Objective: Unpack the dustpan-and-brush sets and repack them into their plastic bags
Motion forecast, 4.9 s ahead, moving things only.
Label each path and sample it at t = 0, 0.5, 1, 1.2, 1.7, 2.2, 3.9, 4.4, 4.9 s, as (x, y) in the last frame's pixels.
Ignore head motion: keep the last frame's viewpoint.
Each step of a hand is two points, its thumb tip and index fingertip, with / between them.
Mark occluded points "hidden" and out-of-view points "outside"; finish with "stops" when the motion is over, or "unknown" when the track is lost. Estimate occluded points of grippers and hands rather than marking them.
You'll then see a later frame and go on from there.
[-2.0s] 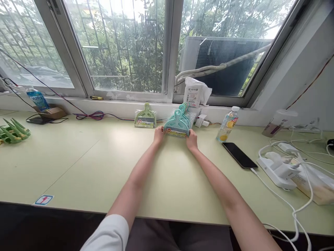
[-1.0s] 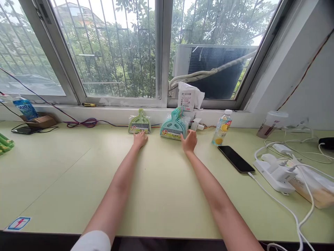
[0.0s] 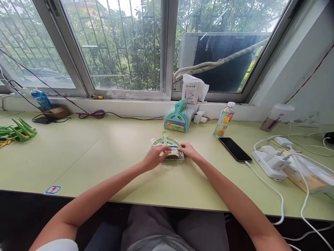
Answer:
light green dustpan: (167, 147) (169, 138) (166, 133) (169, 135) (174, 135) (184, 131) (173, 149) (162, 142) (165, 144)
green hand brush with grey bristles: (168, 148) (169, 138) (167, 133) (169, 135) (175, 136) (185, 132) (176, 146) (196, 150) (200, 153)
yellow-green label card: (170, 153) (169, 146) (169, 138) (172, 140) (177, 141) (188, 138) (220, 148) stops
clear plastic bag: (167, 149) (169, 141) (167, 135) (169, 137) (169, 135) (134, 122) (120, 132) stops
left hand: (169, 150)/(172, 151) (162, 137)/(162, 139) (160, 134)/(161, 134) (164, 138)/(165, 135) (158, 130)/(162, 133) (132, 131)/(137, 130) (172, 136)/(175, 139) (152, 132)/(154, 138) (156, 138)/(155, 139)
right hand: (178, 148)/(176, 148) (181, 138)/(180, 135) (178, 138)/(177, 142) (179, 137)/(180, 139) (178, 139)/(182, 138) (189, 136)/(192, 136) (183, 138)/(181, 142) (198, 140)/(197, 142) (192, 144)/(196, 146)

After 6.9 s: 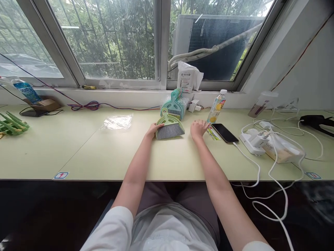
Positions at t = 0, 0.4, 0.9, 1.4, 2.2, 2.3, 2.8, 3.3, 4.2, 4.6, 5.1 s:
green hand brush with grey bristles: (169, 127) (167, 125) (166, 126) (170, 127) (171, 124) (171, 123) (172, 120) (171, 123) (167, 127) (168, 127) (170, 122)
yellow-green label card: (212, 133) (197, 129) (194, 131) (186, 121) (173, 130) (172, 129) (172, 124) (173, 127) (170, 130) (171, 130) (172, 126)
clear plastic bag: (118, 123) (118, 123) (118, 123) (118, 123) (118, 123) (118, 123) (118, 123) (115, 124) (141, 122) (147, 115) (151, 113)
left hand: (165, 125)/(164, 124) (163, 123)/(161, 120) (162, 123)/(160, 120) (167, 124)/(165, 120) (170, 128)/(165, 120) (169, 127)/(165, 120) (167, 123)/(167, 118) (129, 127)/(129, 122) (140, 122)/(141, 123) (151, 121)/(154, 120) (153, 118)/(142, 113)
right hand: (192, 123)/(193, 123) (192, 127)/(192, 127) (191, 129)/(194, 127) (188, 119)/(188, 118) (171, 125)/(178, 123) (173, 123)/(180, 121) (175, 125)/(177, 124) (174, 127)/(177, 126) (171, 129)/(172, 127) (172, 129)/(175, 127) (174, 125)/(176, 124)

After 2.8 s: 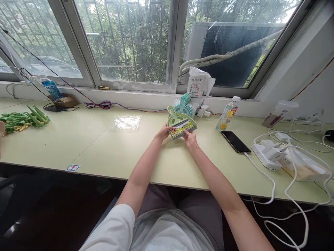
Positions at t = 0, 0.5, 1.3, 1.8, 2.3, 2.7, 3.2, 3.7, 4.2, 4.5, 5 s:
light green dustpan: (180, 124) (180, 127) (174, 130) (176, 130) (179, 126) (179, 125) (180, 125) (182, 122) (181, 122) (186, 121) (183, 123)
green hand brush with grey bristles: (180, 124) (180, 127) (175, 130) (176, 130) (179, 126) (179, 125) (180, 125) (182, 122) (181, 122) (186, 122) (183, 124)
yellow-green label card: (181, 128) (182, 131) (178, 134) (180, 133) (181, 130) (182, 128) (182, 129) (185, 126) (184, 127) (188, 126) (186, 128)
clear plastic bag: (127, 123) (125, 124) (150, 124) (156, 117) (160, 115) (162, 112) (169, 116) (173, 117) (176, 118) (183, 119) (183, 122)
left hand: (176, 127)/(176, 122) (138, 128)/(138, 122) (148, 123)/(149, 125) (159, 123)/(162, 122) (161, 120)/(151, 115) (162, 125)/(161, 117) (172, 128)/(173, 128) (178, 130)/(178, 126) (176, 126)/(176, 124) (183, 131)/(183, 127) (181, 131)/(179, 127)

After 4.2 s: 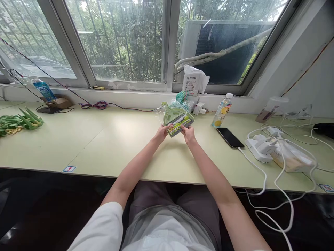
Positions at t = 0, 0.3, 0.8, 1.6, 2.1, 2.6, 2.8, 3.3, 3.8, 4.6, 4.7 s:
light green dustpan: (176, 119) (182, 118) (179, 120) (170, 122) (172, 123) (174, 125) (175, 126) (183, 120) (179, 117) (173, 118) (174, 116)
green hand brush with grey bristles: (177, 120) (182, 119) (179, 121) (170, 122) (172, 124) (174, 126) (175, 127) (183, 121) (179, 118) (173, 118) (174, 117)
yellow-green label card: (180, 124) (184, 123) (182, 125) (172, 125) (173, 128) (174, 131) (176, 130) (183, 127) (178, 124) (173, 124) (173, 122)
clear plastic bag: (172, 115) (178, 116) (178, 119) (173, 125) (172, 126) (174, 128) (175, 128) (183, 122) (179, 119) (173, 119) (174, 117)
left hand: (172, 124)/(172, 122) (178, 128)/(179, 125) (177, 128)/(175, 125) (163, 123)/(166, 123) (165, 128)/(168, 126) (170, 134)/(172, 129) (170, 128)/(165, 120) (176, 133)/(177, 128) (168, 125)/(165, 121) (161, 123)/(161, 123) (162, 121)/(162, 121)
right hand: (181, 124)/(183, 123) (184, 123)/(188, 123) (183, 125)/(186, 123) (191, 122)/(189, 122) (183, 124)/(183, 123) (183, 127)/(187, 121) (185, 128)/(187, 125) (191, 126)/(195, 124) (188, 125)/(191, 120) (180, 126)/(182, 122) (181, 124)/(183, 121)

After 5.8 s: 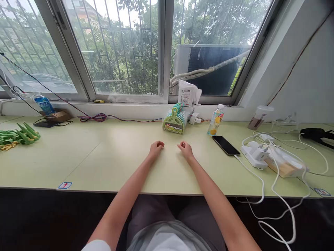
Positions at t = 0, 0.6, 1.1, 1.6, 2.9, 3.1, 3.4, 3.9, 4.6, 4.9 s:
light green dustpan: (173, 123) (173, 123) (173, 123) (173, 123) (174, 123) (171, 127) (168, 135) (166, 132) (173, 134) (174, 135)
green hand brush with grey bristles: (173, 123) (173, 123) (173, 123) (173, 123) (174, 124) (172, 129) (168, 136) (166, 133) (173, 134) (174, 135)
yellow-green label card: (173, 128) (173, 128) (173, 128) (173, 128) (174, 130) (172, 134) (169, 142) (168, 138) (176, 139) (177, 141)
clear plastic bag: (173, 124) (173, 124) (173, 124) (173, 124) (174, 124) (171, 129) (168, 137) (167, 135) (173, 135) (172, 135)
left hand: (160, 145)/(164, 144) (163, 149)/(166, 149) (163, 149)/(167, 149) (162, 146)/(166, 146) (161, 138)/(163, 137) (161, 135)/(159, 130) (164, 137)/(164, 136) (162, 134)/(160, 133) (167, 139)/(167, 136) (163, 133)/(167, 137)
right hand: (177, 143)/(181, 146) (177, 149)/(180, 151) (177, 150)/(180, 152) (179, 146)/(181, 148) (184, 133)/(184, 131) (184, 133)/(183, 131) (182, 137)/(182, 135) (171, 141)/(171, 147) (179, 137)/(186, 135) (178, 138)/(184, 135)

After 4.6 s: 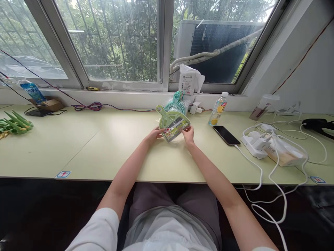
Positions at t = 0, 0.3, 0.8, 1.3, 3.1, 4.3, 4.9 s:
light green dustpan: (173, 124) (173, 126) (169, 130) (176, 126) (171, 133) (168, 136) (181, 141)
green hand brush with grey bristles: (173, 124) (173, 126) (170, 130) (177, 126) (191, 133) (197, 140) (185, 142)
yellow-green label card: (175, 130) (176, 131) (173, 133) (180, 129) (232, 138) stops
clear plastic bag: (173, 125) (171, 125) (152, 124) (133, 123) stops
left hand: (166, 130)/(166, 126) (163, 124)/(167, 127) unknown
right hand: (179, 128)/(186, 125) (178, 128)/(184, 125) (176, 129)/(180, 127) (182, 127)/(187, 127) (193, 121)/(187, 127) (191, 133)/(193, 134) (180, 136)/(182, 136)

